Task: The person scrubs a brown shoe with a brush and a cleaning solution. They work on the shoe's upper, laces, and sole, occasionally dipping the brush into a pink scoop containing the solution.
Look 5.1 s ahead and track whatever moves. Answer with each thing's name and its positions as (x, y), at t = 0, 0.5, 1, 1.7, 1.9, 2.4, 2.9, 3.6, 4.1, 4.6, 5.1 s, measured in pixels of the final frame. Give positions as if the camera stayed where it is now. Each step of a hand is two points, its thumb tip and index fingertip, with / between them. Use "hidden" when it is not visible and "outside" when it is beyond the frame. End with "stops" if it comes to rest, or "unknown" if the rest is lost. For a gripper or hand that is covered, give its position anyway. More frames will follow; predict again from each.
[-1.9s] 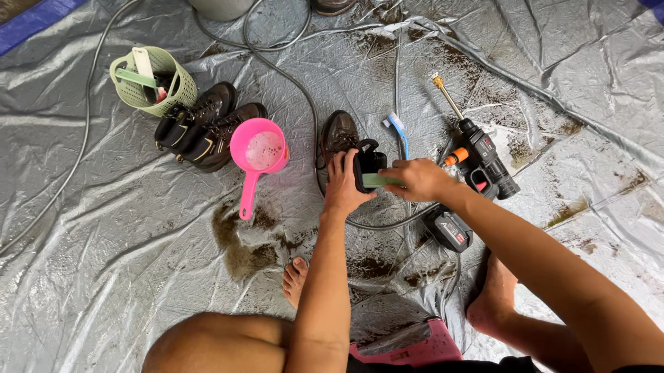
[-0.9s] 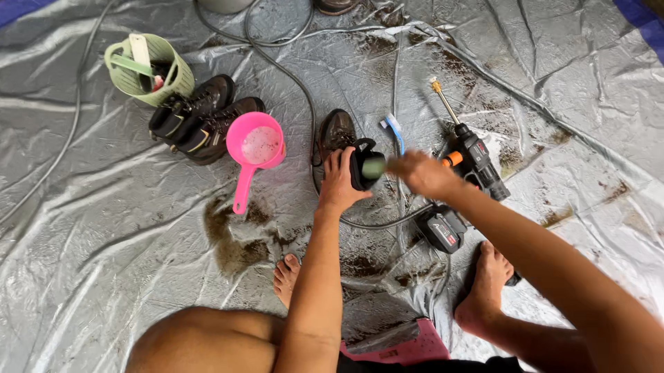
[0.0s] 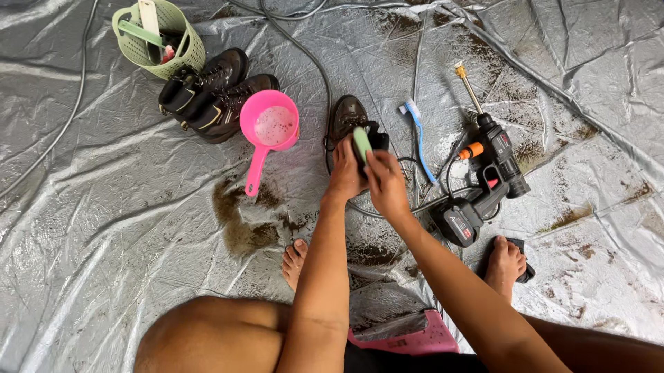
brown lace-up boot: (354, 135) (350, 135) (351, 137) (353, 148) (352, 147) (355, 148) (357, 145) (356, 149) (354, 150) (356, 149) (358, 154)
light green scrub brush: (364, 147) (356, 150) (357, 156) (363, 138) (364, 139) (367, 142) (371, 119) (368, 144) (369, 132) (370, 120) (391, 142)
left hand: (377, 180)/(357, 131) (371, 184)/(347, 137) (374, 192)/(349, 137) (359, 130)/(365, 117) (361, 134)/(368, 122) (363, 128)/(366, 119) (357, 128)/(362, 117) (355, 130)/(363, 123) (349, 129)/(359, 120) (349, 132)/(355, 122) (363, 162)/(347, 132)
right hand: (365, 170)/(365, 154) (359, 168)/(359, 157) (362, 171)/(363, 169) (367, 132)/(373, 134) (357, 150)/(354, 146) (373, 143)/(369, 143) (371, 111)/(373, 113) (371, 142)/(369, 140) (363, 149)/(359, 147) (383, 119)/(376, 113) (399, 160)/(399, 144)

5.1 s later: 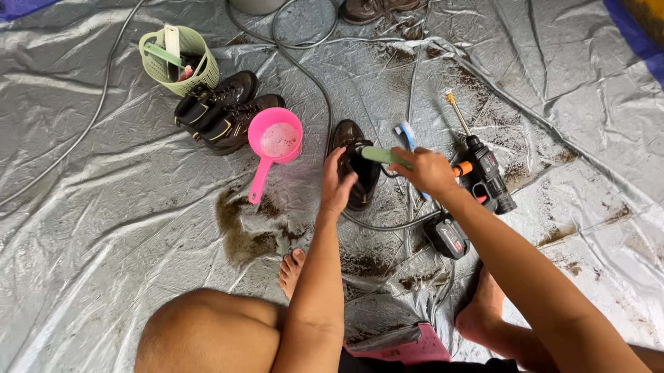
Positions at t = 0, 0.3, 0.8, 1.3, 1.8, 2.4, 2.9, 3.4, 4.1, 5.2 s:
brown lace-up boot: (355, 166) (353, 160) (353, 159) (352, 159) (355, 160) (356, 166) (355, 162) (341, 160) (339, 155) (340, 140)
light green scrub brush: (386, 156) (382, 178) (370, 179) (359, 179) (374, 184) (387, 164) (385, 155) (353, 169) (368, 161) (302, 125)
left hand: (359, 173)/(346, 145) (376, 204)/(344, 154) (376, 205)/(345, 154) (376, 204)/(346, 165) (375, 201)/(347, 162) (376, 202)/(355, 157) (374, 199)/(363, 173) (347, 197)/(335, 171) (348, 187)/(334, 165) (350, 163)/(345, 158)
right hand: (393, 173)/(393, 159) (392, 194)/(388, 177) (380, 192)/(375, 178) (367, 195)/(361, 177) (384, 198)/(378, 183) (394, 181)/(397, 171) (396, 171)/(394, 164) (356, 196)/(349, 185) (368, 181)/(364, 171) (311, 141)/(305, 116)

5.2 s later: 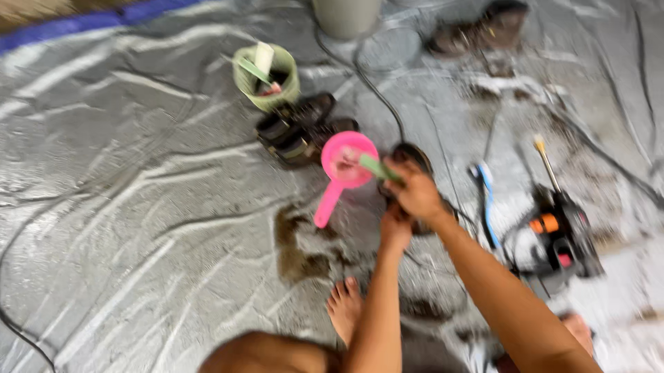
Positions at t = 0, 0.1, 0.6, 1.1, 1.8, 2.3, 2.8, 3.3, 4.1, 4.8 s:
brown lace-up boot: (412, 186) (408, 178) (419, 203) (421, 211) (422, 214) (420, 216) (423, 216) (425, 214) (423, 213) (421, 240)
light green scrub brush: (379, 169) (431, 167) (456, 219) (473, 235) (441, 236) (416, 233) (408, 236) (436, 243) (481, 232) (443, 237)
left hand: (421, 212)/(414, 205) (415, 191)/(399, 190) (406, 206)/(397, 208) (415, 216)/(404, 218) (401, 224)/(398, 222) (377, 226)/(397, 228) (364, 220)/(396, 226) (425, 225)/(413, 222) (409, 210)/(398, 210) (399, 228)/(397, 217)
right hand: (385, 186)/(382, 161) (433, 183)/(438, 163) (445, 261)/(441, 238) (466, 256)/(472, 236) (452, 263)/(435, 242) (434, 255)/(421, 249) (432, 259)/(419, 255) (443, 276)/(437, 250) (475, 259)/(481, 234) (461, 272)/(431, 251)

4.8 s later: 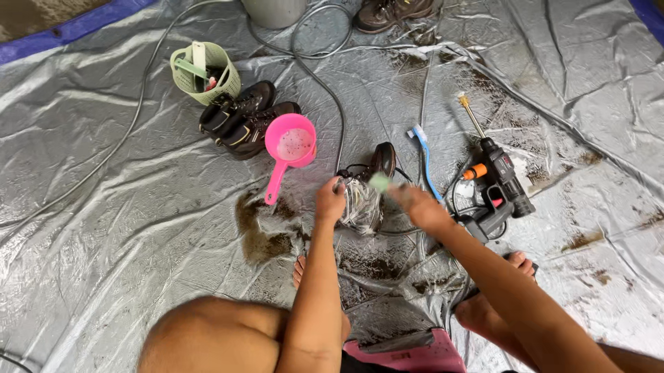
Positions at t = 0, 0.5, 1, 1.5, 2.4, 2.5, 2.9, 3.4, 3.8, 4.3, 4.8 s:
brown lace-up boot: (367, 193) (369, 184) (370, 187) (368, 183) (362, 181) (360, 182) (362, 180) (363, 181) (363, 179) (354, 184) (358, 160)
light green scrub brush: (386, 186) (395, 158) (391, 172) (380, 176) (407, 162) (386, 177) (405, 156) (411, 151) (385, 168) (372, 167) (359, 151)
left hand: (346, 184)/(344, 175) (354, 196)/(348, 172) (353, 195)/(353, 166) (357, 195)/(354, 168) (357, 195)/(329, 164) (359, 195)/(329, 164) (358, 194)/(329, 164) (359, 194)/(330, 165) (359, 192)/(331, 163) (354, 205)/(324, 200) (357, 174)/(330, 147)
right hand: (405, 216)/(377, 201) (393, 186)/(373, 168) (374, 205)/(367, 186) (379, 201)/(375, 181) (412, 190)/(403, 162) (406, 196)/(396, 171) (408, 179)/(403, 155) (423, 172)/(406, 153) (402, 190)/(387, 189) (380, 186)/(371, 169) (373, 181)/(365, 155)

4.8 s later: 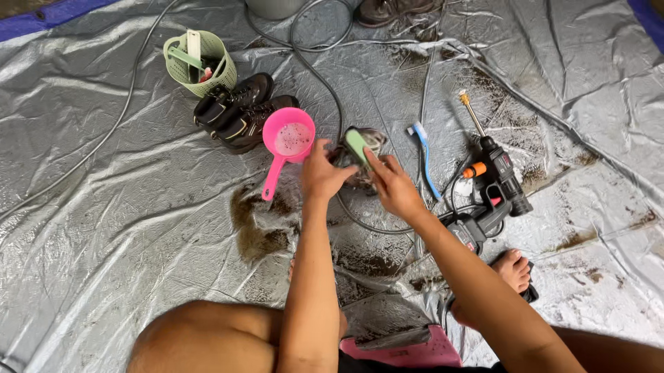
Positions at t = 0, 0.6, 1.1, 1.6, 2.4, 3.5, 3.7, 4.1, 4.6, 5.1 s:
brown lace-up boot: (359, 160) (372, 155) (383, 156) (388, 153) (386, 147) (382, 146) (381, 148) (385, 151) (391, 156) (394, 158)
light green scrub brush: (361, 150) (394, 131) (398, 131) (390, 141) (402, 147) (395, 163) (401, 174) (392, 147) (405, 144) (419, 139)
left hand: (358, 174)/(330, 146) (379, 176)/(349, 138) (393, 172)/(352, 125) (394, 171)/(353, 124) (390, 165)/(367, 140) (386, 163)/(360, 143) (385, 165)/(359, 144) (387, 169)/(369, 140) (381, 167)/(380, 130) (378, 162)/(374, 125)
right hand: (375, 181)/(367, 155) (406, 158)/(394, 138) (406, 160)/(400, 145) (413, 173)/(395, 152) (396, 176)/(407, 147) (388, 195)/(397, 170) (392, 193)/(405, 176) (395, 180)/(398, 156) (421, 164)/(407, 157) (421, 160)/(421, 144)

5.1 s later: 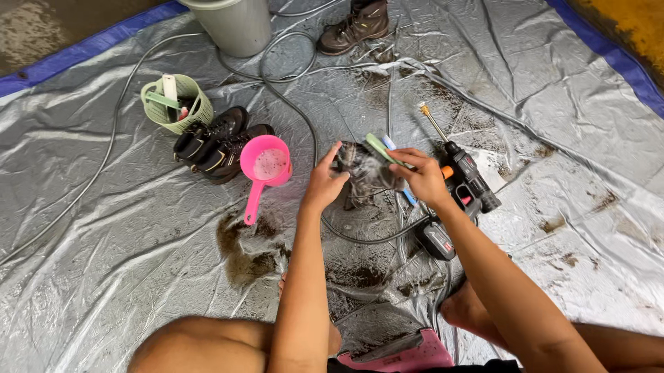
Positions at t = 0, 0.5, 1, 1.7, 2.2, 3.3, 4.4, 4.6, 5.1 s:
brown lace-up boot: (364, 172) (354, 187) (350, 194) (345, 191) (334, 187) (339, 174) stops
light green scrub brush: (385, 152) (363, 168) (353, 177) (344, 201) (347, 185) (341, 188) (351, 186) (349, 193) (367, 178)
left hand: (350, 177)/(343, 144) (364, 204)/(335, 144) (346, 163)/(351, 152) (340, 161)/(345, 151) (338, 170)/(333, 149) (318, 196)/(321, 167) (323, 204)/(313, 169) (322, 204)/(319, 167) (339, 195)/(332, 167)
right hand: (389, 171)/(387, 157) (370, 191)/(365, 172) (372, 192)/(355, 188) (372, 211)/(351, 213) (358, 198)/(344, 193) (354, 207)/(339, 198) (359, 209)/(346, 192) (358, 218)/(348, 203) (368, 201)/(370, 180)

